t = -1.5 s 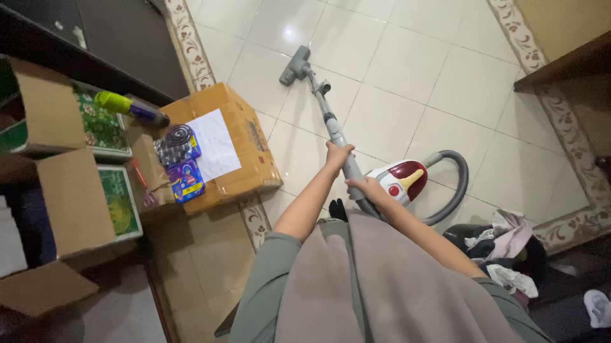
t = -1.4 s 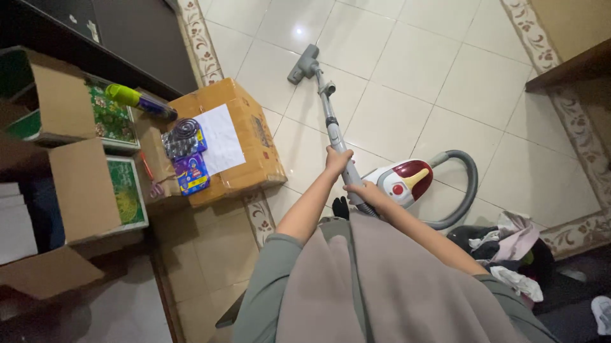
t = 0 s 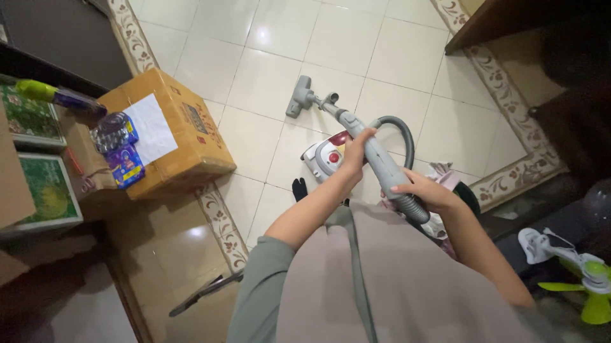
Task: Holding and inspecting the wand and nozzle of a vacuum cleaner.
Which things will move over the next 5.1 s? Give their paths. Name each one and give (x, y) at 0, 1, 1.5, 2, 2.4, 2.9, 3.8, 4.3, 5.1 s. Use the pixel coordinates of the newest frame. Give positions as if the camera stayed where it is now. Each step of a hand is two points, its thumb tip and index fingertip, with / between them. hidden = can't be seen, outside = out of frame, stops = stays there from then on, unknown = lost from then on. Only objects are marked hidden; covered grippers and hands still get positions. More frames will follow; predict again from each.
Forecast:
grey vacuum wand with floor nozzle: (344, 118) (255, 79) (223, 87) (228, 82) (216, 87) (228, 98) (228, 105) (288, 119) (350, 144)
left hand: (375, 132)/(369, 131) (281, 91)/(279, 97) (248, 102)/(241, 105) (259, 93)/(259, 99) (241, 94)/(240, 100) (257, 108)/(252, 116) (256, 116)/(246, 125) (316, 130)/(300, 138) (391, 173)/(365, 165)
right hand: (391, 189)/(383, 176) (287, 127)/(291, 142) (250, 130)/(261, 144) (257, 126)/(256, 132) (239, 129)/(243, 136) (256, 143)/(260, 150) (250, 153)/(256, 158) (318, 169)/(318, 172) (389, 209)/(390, 216)

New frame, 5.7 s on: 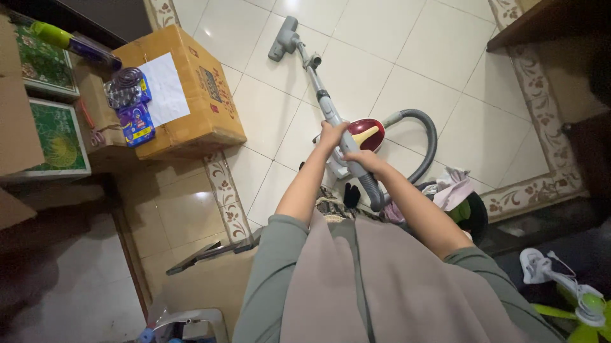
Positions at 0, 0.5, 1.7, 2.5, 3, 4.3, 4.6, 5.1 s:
grey vacuum wand with floor nozzle: (323, 96) (361, 114) (343, 117) (314, 111) (297, 120) (234, 87) (226, 87) (243, 78)
left hand: (348, 120)/(329, 120) (406, 143)/(389, 140) (381, 139)/(371, 128) (341, 121)/(330, 120) (323, 131)/(308, 133) (268, 111)/(264, 107) (257, 112)/(248, 109) (276, 104)/(263, 103)
right hand: (343, 157)/(345, 161) (413, 193)/(407, 186) (381, 174)/(382, 182) (354, 170)/(351, 174) (331, 172)/(334, 168) (263, 156)/(275, 145) (251, 155)/(264, 143) (261, 147)/(278, 147)

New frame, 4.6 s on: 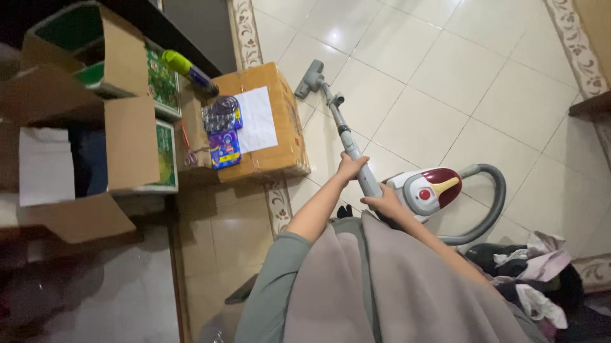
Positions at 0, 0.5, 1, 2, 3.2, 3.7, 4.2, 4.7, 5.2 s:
grey vacuum wand with floor nozzle: (343, 130) (368, 125) (378, 116) (401, 147) (429, 154) (419, 154) (421, 145) (359, 124) (336, 113)
left hand: (369, 157)/(351, 151) (399, 155)/(374, 149) (404, 139)/(405, 142) (426, 167)/(411, 169) (457, 166)/(449, 168) (443, 168)/(426, 172) (452, 154)/(449, 157) (385, 145)/(383, 146) (360, 136)/(344, 134)
right hand: (363, 200)/(371, 189) (386, 198)/(395, 198) (391, 176)/(382, 175) (431, 218)/(427, 216) (464, 217)/(454, 214) (459, 225)/(452, 214) (473, 210)/(448, 200) (381, 187)/(378, 185) (352, 175)/(355, 171)

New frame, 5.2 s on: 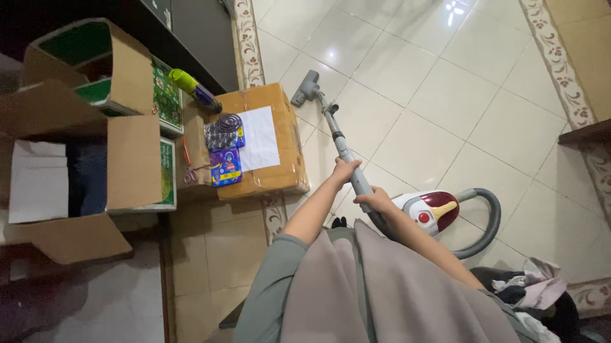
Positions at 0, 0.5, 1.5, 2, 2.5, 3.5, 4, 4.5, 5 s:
grey vacuum wand with floor nozzle: (338, 136) (355, 134) (351, 135) (362, 154) (419, 178) (393, 182) (382, 175) (356, 140) (342, 149)
left hand: (362, 160)/(345, 157) (382, 161)/(365, 157) (371, 157)/(368, 156) (385, 172)/(368, 172) (451, 200)/(418, 194) (417, 199)/(407, 197) (412, 192)/(410, 195) (376, 157)/(378, 159) (364, 179)/(346, 168)
right hand: (355, 200)/(358, 195) (370, 201)/(379, 198) (356, 197)/(358, 195) (387, 218)/(387, 208) (459, 255)/(454, 241) (426, 248)/(423, 238) (419, 240)/(418, 230) (364, 195)/(363, 195) (351, 216)/(356, 217)

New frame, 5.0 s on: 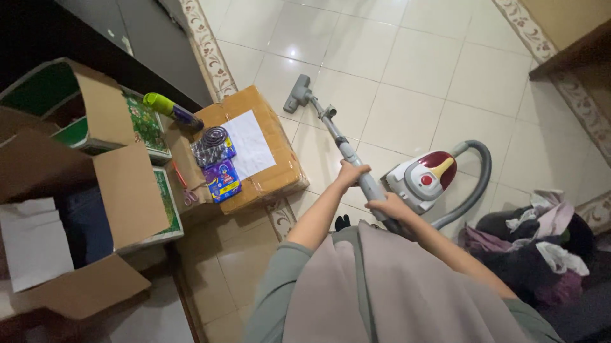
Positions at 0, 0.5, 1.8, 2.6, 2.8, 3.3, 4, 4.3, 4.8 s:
grey vacuum wand with floor nozzle: (342, 142) (383, 142) (369, 151) (410, 175) (414, 178) (385, 181) (427, 191) (414, 192) (447, 196)
left hand: (370, 166)/(349, 159) (413, 170)/(406, 170) (389, 170)/(377, 167) (427, 171)/(410, 176) (434, 176)/(423, 176) (410, 192)/(382, 186) (449, 185)/(448, 189) (446, 195)/(435, 196) (468, 192)/(467, 194)
right hand: (367, 205)/(371, 205) (404, 218)/(400, 217) (379, 214)/(378, 214) (467, 251)/(468, 206) (472, 254)/(474, 211) (427, 250)/(436, 221) (485, 256)/(467, 218) (473, 257)/(465, 233) (502, 270)/(483, 231)

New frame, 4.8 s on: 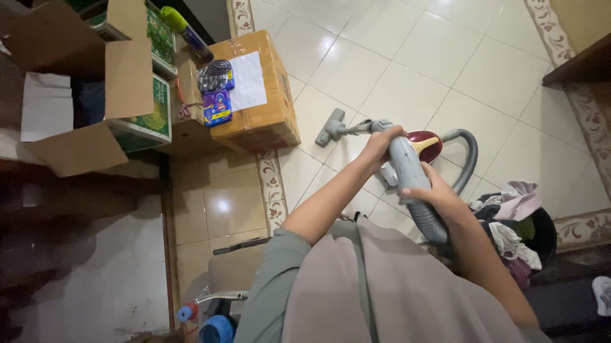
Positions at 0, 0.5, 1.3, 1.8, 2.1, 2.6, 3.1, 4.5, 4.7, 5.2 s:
grey vacuum wand with floor nozzle: (380, 128) (357, 126) (390, 137) (398, 118) (378, 97) (391, 92) (395, 64) (407, 97) (408, 96) (379, 119)
left hand: (402, 130)/(405, 137) (384, 144)/(383, 145) (417, 152)/(415, 153) (426, 138)/(422, 141) (401, 119)/(398, 123) (426, 111)/(397, 112) (421, 72)/(413, 80) (435, 93)/(433, 100) (427, 91)/(429, 96) (401, 121)/(396, 126)
right hand: (403, 191)/(404, 165) (378, 191)/(390, 171) (416, 205)/(429, 187) (421, 186)/(422, 176) (398, 156)/(398, 151) (429, 152)/(430, 150) (426, 113)/(420, 114) (484, 137)/(458, 131) (481, 137)/(446, 130) (427, 162)/(420, 161)

